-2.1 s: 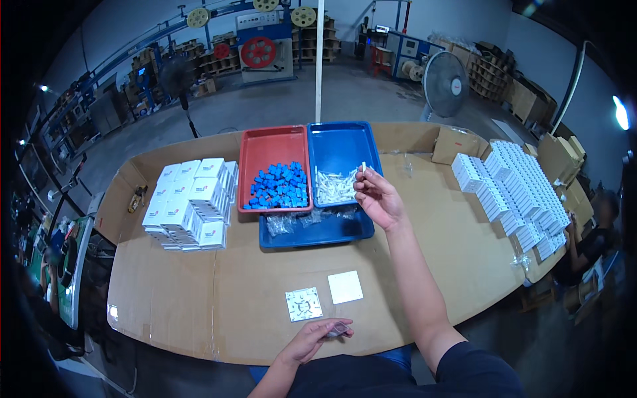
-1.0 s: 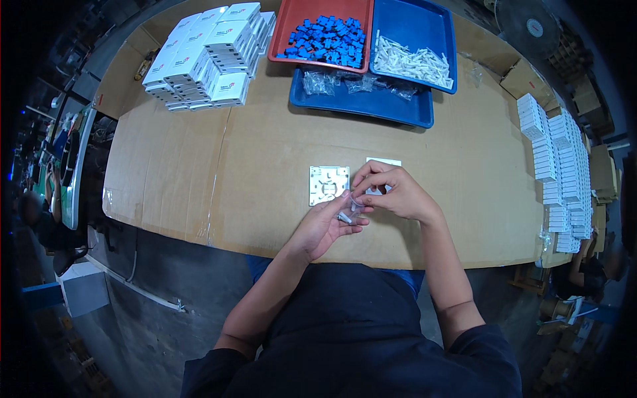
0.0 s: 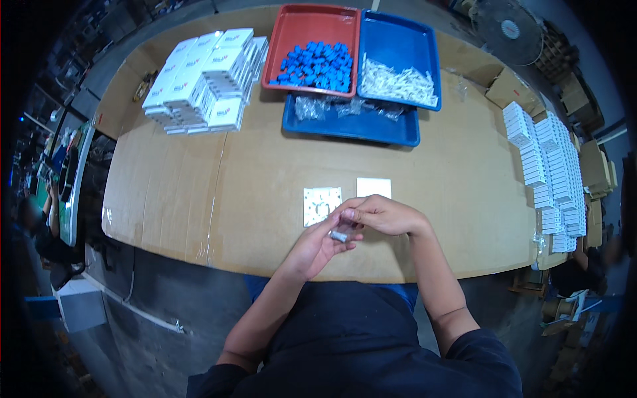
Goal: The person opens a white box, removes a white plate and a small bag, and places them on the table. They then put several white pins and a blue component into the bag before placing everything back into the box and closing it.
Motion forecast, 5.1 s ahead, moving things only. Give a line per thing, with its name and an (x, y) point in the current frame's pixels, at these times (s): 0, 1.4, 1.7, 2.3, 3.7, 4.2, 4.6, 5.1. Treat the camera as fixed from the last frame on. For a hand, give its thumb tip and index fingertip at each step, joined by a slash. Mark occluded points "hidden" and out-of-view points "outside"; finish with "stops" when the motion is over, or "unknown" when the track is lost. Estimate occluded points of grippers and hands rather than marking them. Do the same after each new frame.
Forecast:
small clear plastic bag: (342, 231) (330, 236) (330, 216) (342, 228) (335, 223) (337, 223) stops
white pin: hidden (421, 91) (394, 115) (360, 209) hidden hidden hidden hidden
left hand: (333, 213)/(352, 215) (318, 233)/(339, 225) (315, 205)/(338, 203) (332, 216)/(349, 214) (325, 216)/(329, 209) (327, 217)/(329, 211) (326, 219)/(329, 214) (331, 225)/(333, 220)
right hand: (347, 212)/(339, 220) (428, 88)/(420, 86) (399, 130)/(397, 127) (354, 215)/(351, 212) (345, 218)/(344, 210) (347, 215)/(346, 211) (346, 216)/(345, 212) (342, 224)/(341, 220)

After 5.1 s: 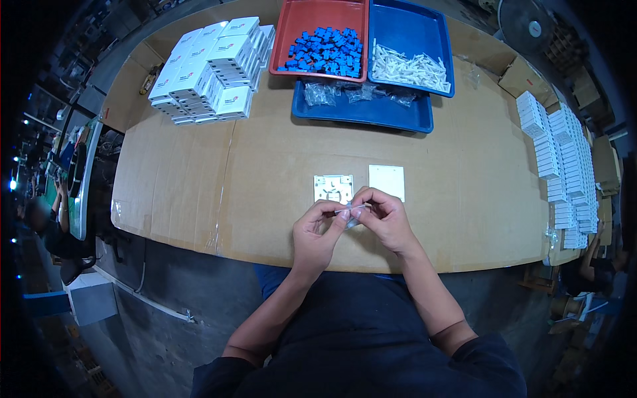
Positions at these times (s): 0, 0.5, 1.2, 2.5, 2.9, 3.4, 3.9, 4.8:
small clear plastic bag: (350, 216) (348, 218) (357, 214) (351, 209) (347, 209) (345, 213) (341, 212) (342, 205)
left hand: (342, 214)/(344, 209) (340, 213)/(343, 208) (332, 201)/(347, 202) (340, 212)/(336, 197) (340, 213)/(335, 194) (336, 214)/(335, 197) (328, 205)/(337, 201) (335, 212)/(335, 198)
right hand: (354, 212)/(352, 208) (353, 214)/(352, 211) (368, 210)/(364, 206) (356, 209)/(354, 196) (354, 210)/(352, 195) (352, 210)/(349, 203) (354, 211)/(351, 207) (352, 210)/(348, 197)

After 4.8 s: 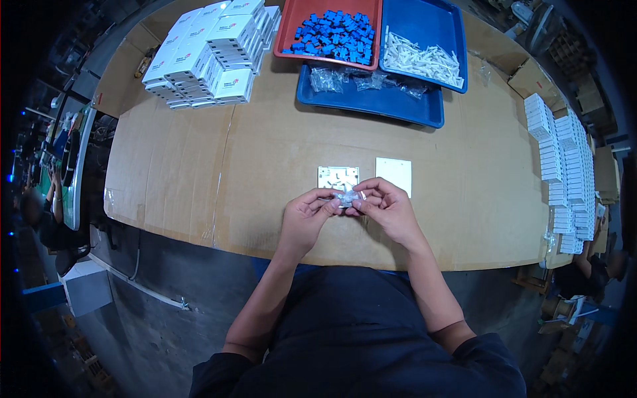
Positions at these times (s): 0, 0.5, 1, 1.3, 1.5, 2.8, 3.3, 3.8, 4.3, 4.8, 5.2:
left hand: (339, 207)/(339, 191) (334, 202)/(335, 195) (333, 202)/(333, 190) (332, 204)/(330, 191) (334, 206)/(332, 191) (329, 206)/(333, 193) (333, 211)/(335, 194) (335, 210)/(338, 193) (336, 211)/(325, 172) stops
right hand: (357, 205)/(354, 191) (356, 201)/(355, 192) (359, 197)/(355, 189) (351, 206)/(349, 191) (352, 206)/(350, 186) (354, 198)/(354, 194) (356, 196)/(357, 193) (360, 194)/(359, 189) (380, 121)/(376, 117) (362, 26)/(362, 19) (365, 22)/(369, 16)

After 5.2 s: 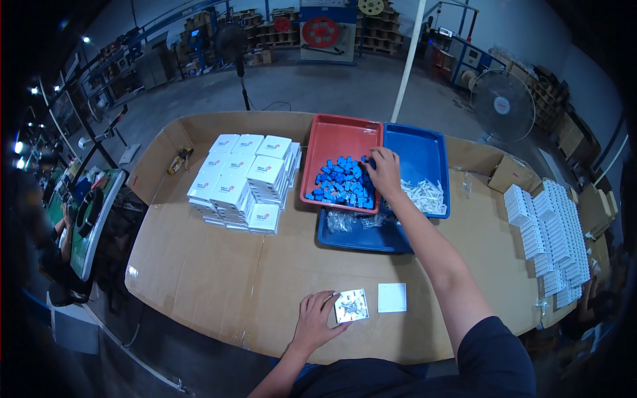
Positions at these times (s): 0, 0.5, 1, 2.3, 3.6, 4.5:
white square box base: (350, 305) (351, 308) (353, 302) (340, 305) (347, 300) (343, 324)
white square box lid: (392, 298) (392, 298) (392, 298) (392, 298) (388, 304) (413, 294)
small clear plastic bag: (350, 308) (348, 309) (353, 305) hidden (344, 302) (342, 321)
small blue component: (365, 160) (417, 160) (369, 280) (339, 297) (337, 287) (355, 330)
left hand: (349, 323)/(339, 296) (346, 325)/(335, 299) (348, 320)/(338, 292) (347, 324)/(332, 288) (355, 318)/(334, 292) (318, 309)/(352, 305)
right hand: (369, 165)/(371, 160) (418, 172)/(426, 172) (379, 279)/(373, 273) (345, 304)/(342, 295) (391, 314)/(389, 300) (415, 300)/(413, 278)

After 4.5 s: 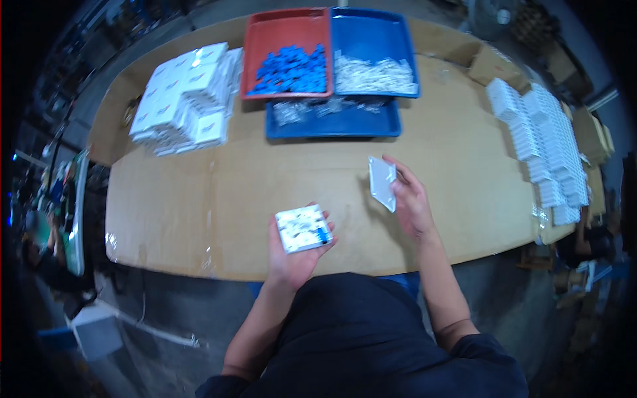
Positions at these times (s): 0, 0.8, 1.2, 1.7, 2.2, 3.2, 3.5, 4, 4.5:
white square box base: (303, 228) (325, 242) (330, 241) (332, 244) (333, 245) (323, 253) (321, 257) (328, 234) (327, 232)
white square box lid: (382, 183) (338, 214) (321, 218) (324, 227) (323, 226) (332, 248) (330, 252) (334, 245) (333, 244)
small clear plastic bag: (305, 226) (324, 237) (326, 235) (327, 239) (327, 239) hidden hidden hidden hidden
small blue component: (322, 235) (344, 252) (349, 249) (349, 250) (350, 251) hidden hidden hidden hidden
left hand: (275, 216)/(314, 205) (299, 224)/(338, 222) (301, 222)/(337, 215) (306, 223)/(340, 217) (311, 220)/(342, 218) (301, 224)/(336, 219) (299, 224)/(333, 217) (331, 249)/(329, 219) (334, 252)/(329, 223)
right hand: (387, 192)/(381, 165) (349, 207)/(331, 189) (332, 224)/(317, 211) (331, 236)/(315, 223) (328, 228)/(317, 222) (336, 279)/(317, 239) (338, 284)/(316, 243) (355, 230)/(347, 207) (348, 239)/(342, 221)

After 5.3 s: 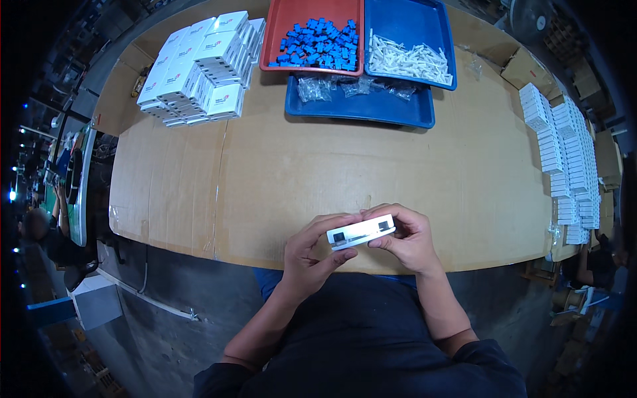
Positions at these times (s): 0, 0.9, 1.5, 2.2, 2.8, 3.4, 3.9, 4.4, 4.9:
white square box base: (360, 230) (362, 235) (357, 239) (353, 227) (353, 224) (352, 218) (345, 239) (355, 219) (348, 210)
white square box lid: (362, 240) (362, 243) (358, 249) (353, 237) (353, 235) (350, 231) (345, 248) (352, 230) (348, 222)
left hand: (357, 250)/(350, 218) (357, 251)/(354, 224) (354, 252)/(353, 230) (352, 242)/(343, 218) (347, 244)/(343, 225) (347, 238)/(340, 219) (343, 247)/(342, 231) (342, 236)/(336, 213) (339, 227)/(334, 209)
right hand: (367, 245)/(368, 218) (368, 248)/(368, 224) (368, 252)/(363, 229) (364, 243)/(369, 221) (363, 240)/(364, 222) (361, 237)/(362, 216) (363, 247)/(357, 230) (360, 236)/(364, 206) (358, 229)/(360, 208)

